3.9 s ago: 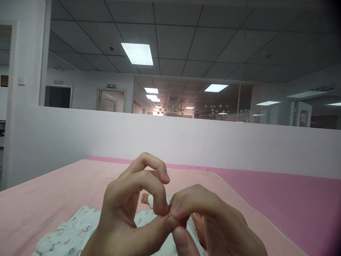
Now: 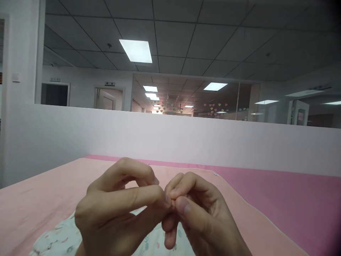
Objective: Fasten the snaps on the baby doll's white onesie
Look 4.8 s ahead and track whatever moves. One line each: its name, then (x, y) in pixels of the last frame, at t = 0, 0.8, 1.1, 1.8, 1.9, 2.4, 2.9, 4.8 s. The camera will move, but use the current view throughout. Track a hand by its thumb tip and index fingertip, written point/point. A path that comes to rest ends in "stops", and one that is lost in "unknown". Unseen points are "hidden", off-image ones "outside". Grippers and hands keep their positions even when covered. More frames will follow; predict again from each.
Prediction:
left hand: (172, 202)/(167, 209) (166, 196)/(168, 209) (163, 197)/(167, 211) (165, 196)/(167, 209) (164, 196)/(168, 209) (172, 193)/(173, 208) (172, 195)/(176, 204) unknown
right hand: (173, 197)/(173, 204) (171, 197)/(175, 208) (171, 200)/(176, 209) (169, 199)/(174, 208) (169, 198)/(174, 207) (174, 198)/(181, 208) (177, 200)/(180, 206) unknown

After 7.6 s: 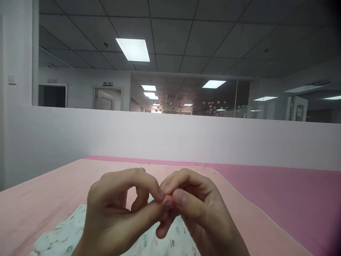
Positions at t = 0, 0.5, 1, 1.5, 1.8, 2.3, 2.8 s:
left hand: (170, 193)/(160, 205) (174, 195)/(165, 215) (177, 201)/(179, 225) (176, 203)/(170, 228) (172, 201)/(171, 222) (168, 201)/(169, 218) (163, 200)/(158, 216)
right hand: (172, 192)/(169, 196) (171, 193)/(172, 200) (171, 198)/(175, 207) (170, 200)/(179, 209) (167, 201)/(178, 208) (164, 202)/(178, 209) (165, 200)/(172, 207)

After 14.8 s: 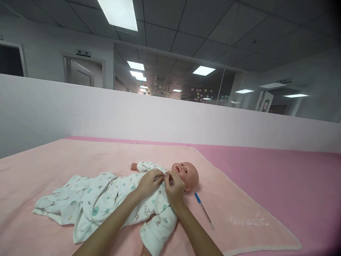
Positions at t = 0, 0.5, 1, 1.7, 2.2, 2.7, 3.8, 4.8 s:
left hand: (163, 176)/(168, 177) (161, 176)/(167, 176) (162, 175)/(167, 176) (161, 171)/(164, 174) (153, 183)/(155, 183) (153, 179)/(154, 180) (154, 181)/(153, 183) (152, 179)/(154, 179)

